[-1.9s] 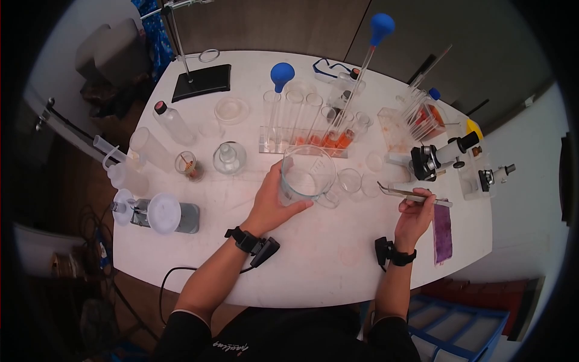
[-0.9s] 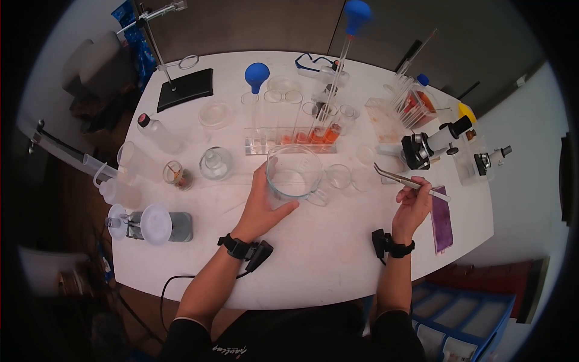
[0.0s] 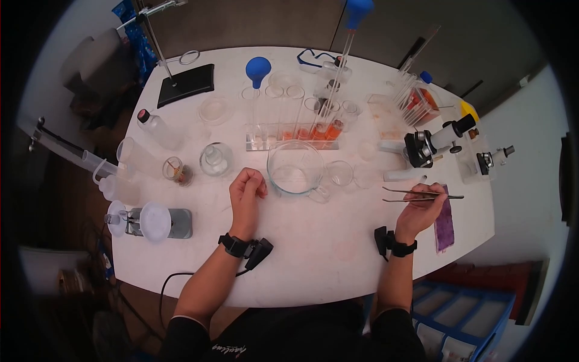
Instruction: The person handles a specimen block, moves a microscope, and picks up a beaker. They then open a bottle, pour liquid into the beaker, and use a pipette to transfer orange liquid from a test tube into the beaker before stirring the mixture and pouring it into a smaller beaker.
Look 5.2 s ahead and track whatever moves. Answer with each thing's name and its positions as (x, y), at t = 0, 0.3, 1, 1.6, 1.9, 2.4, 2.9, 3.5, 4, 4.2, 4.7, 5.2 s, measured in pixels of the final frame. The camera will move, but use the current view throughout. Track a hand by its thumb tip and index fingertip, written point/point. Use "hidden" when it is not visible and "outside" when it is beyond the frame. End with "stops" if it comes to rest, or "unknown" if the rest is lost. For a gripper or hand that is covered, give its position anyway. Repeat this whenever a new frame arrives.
glass measuring cup with handle: (295, 169) (295, 169) (295, 169) (300, 157) (300, 158) (303, 159) (304, 162) (303, 164) (303, 165) (303, 165) (299, 166) (288, 166)
metal tweezers: (422, 195) (421, 201) (417, 201) (410, 201) (401, 198) (385, 199) (378, 193) (384, 202) stops
left hand: (257, 175)/(261, 184) (264, 181)/(265, 203) (277, 202)/(291, 206) (284, 206)/(300, 192) (303, 227)/(320, 193) (306, 228)/(319, 198) (309, 207)/(312, 214) (307, 207)/(310, 214) (292, 203)/(294, 207) (292, 203)/(295, 208) (291, 196)/(289, 222) (282, 197)/(278, 219)
right hand: (446, 195)/(432, 187) (434, 185)/(425, 190) (426, 184)/(419, 193) (418, 182)/(411, 189) (396, 192)/(400, 191) (386, 208)/(389, 200) (383, 197)/(382, 190) (389, 181)/(393, 166) (350, 193)/(358, 162) (343, 193)/(350, 161) (336, 188)/(342, 160) (341, 175)/(353, 141)

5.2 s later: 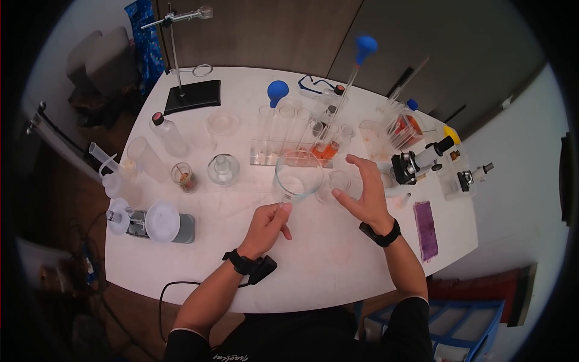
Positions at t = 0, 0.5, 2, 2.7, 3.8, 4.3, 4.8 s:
long glass pipette with blue bulb: (344, 93) (344, 96) (349, 102) stops
left hand: (288, 205)/(282, 225) (287, 222)/(286, 222) (289, 221)/(289, 220) (291, 215)/(291, 214) stops
right hand: (340, 186)/(351, 158) (372, 51)/(379, 46) (370, 51)/(367, 55) (364, 62)/(366, 60) (365, 62)/(369, 64) stops

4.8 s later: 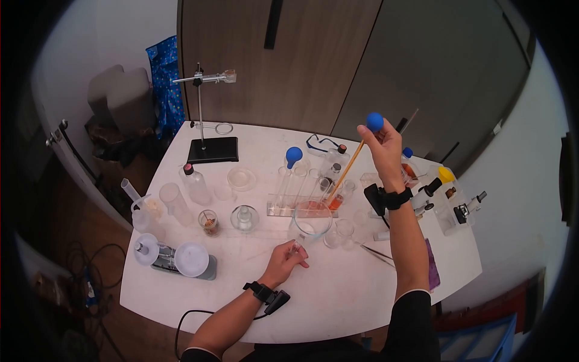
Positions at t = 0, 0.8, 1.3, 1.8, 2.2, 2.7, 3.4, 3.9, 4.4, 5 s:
long glass pipette with blue bulb: (350, 164) (359, 155) (369, 144) (386, 138) (362, 157) (347, 174) (342, 178) (337, 184) (332, 190) (331, 190)
left hand: (302, 255)/(304, 256) (299, 251)/(299, 253) (299, 244)/(302, 252) (300, 244)/(305, 250) (300, 245)/(305, 249) (301, 245)/(304, 250) (300, 244)/(304, 249) (284, 237)/(290, 241) (273, 232)/(281, 240) (273, 232)/(281, 239)
right hand: (360, 127)/(366, 130) (373, 117)/(376, 119) (390, 102)/(391, 98) (439, 76)/(433, 78) (400, 102)/(397, 103) (370, 132)/(368, 123) (365, 134)/(359, 135) (373, 133)/(363, 139) (379, 136)/(365, 139) (381, 136)/(366, 140)

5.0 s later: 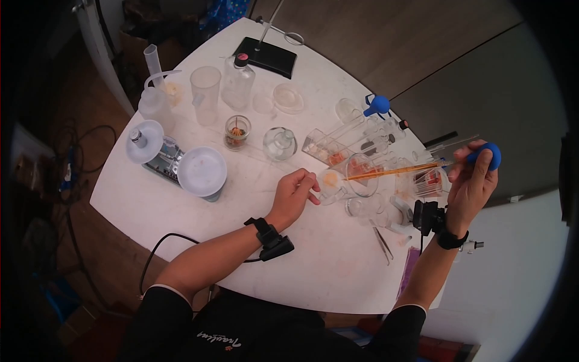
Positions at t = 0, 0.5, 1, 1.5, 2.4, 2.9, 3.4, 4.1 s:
long glass pipette with blue bulb: (413, 168) (419, 170) (432, 168) (426, 168) (425, 169) (427, 171) (425, 172) (426, 176)
right hand: (491, 154)/(472, 145) (501, 158)/(483, 148) (511, 162)/(496, 147) (509, 160)/(493, 148) (510, 164)/(494, 150) (512, 167)/(495, 155) (511, 166)/(493, 158) (511, 173)/(493, 161)

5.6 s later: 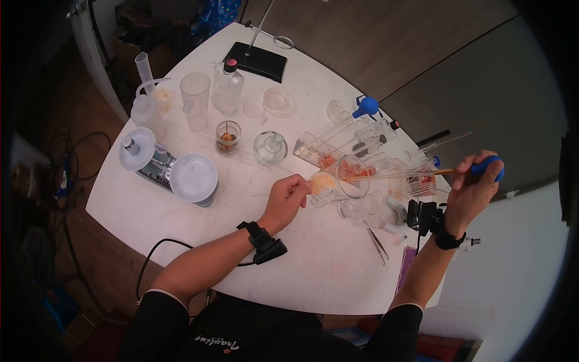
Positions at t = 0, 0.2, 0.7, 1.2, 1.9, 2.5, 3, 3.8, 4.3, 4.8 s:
long glass pipette with blue bulb: (413, 175) (414, 174) (414, 177) (412, 175) (413, 177) (415, 179) (415, 177) (415, 179) (454, 205) (450, 214)
right hand: (502, 167)/(480, 160) (501, 167)/(479, 160) (501, 168)/(479, 162) (499, 167)/(477, 161) (500, 168)/(479, 163) (503, 172)/(482, 165) (501, 170)/(481, 164) (503, 180)/(483, 168) (526, 243)/(515, 224) (502, 222)/(490, 214)

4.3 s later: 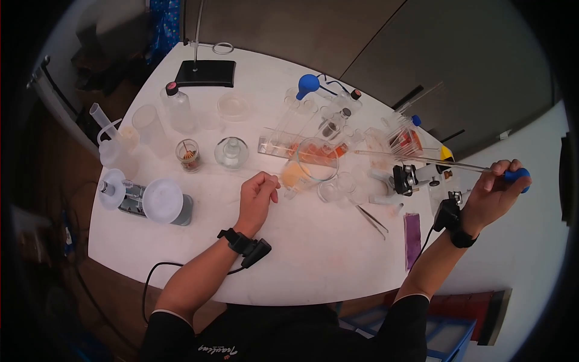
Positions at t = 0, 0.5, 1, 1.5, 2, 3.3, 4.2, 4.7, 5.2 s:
glass measuring cup with handle: (309, 166) (309, 166) (309, 166) (309, 166) (309, 166) (310, 165) (300, 182) stops
long glass pipette with blue bulb: (432, 161) (434, 173) (424, 162) (410, 158) (409, 154) (394, 152) stops
test tube of orange liquid: (346, 145) (346, 145) (346, 145) (346, 145) (346, 145) (346, 145) (348, 147) (361, 138) (382, 143)
left hand: (274, 176)/(278, 187) (274, 176)/(280, 188) (275, 176)/(278, 190) (274, 177)/(279, 188) (275, 177)/(279, 189) (297, 195)/(300, 198) (292, 206)/(281, 222) (291, 206)/(280, 221) (287, 196)/(276, 219)
right hand: (529, 185)/(510, 166) (495, 166)/(478, 161) (459, 131)/(444, 135) (447, 116)/(432, 122) (432, 110)/(419, 115) (371, 146)/(367, 137) (354, 149)/(350, 140) (372, 137)/(368, 129) (397, 139)/(393, 134)

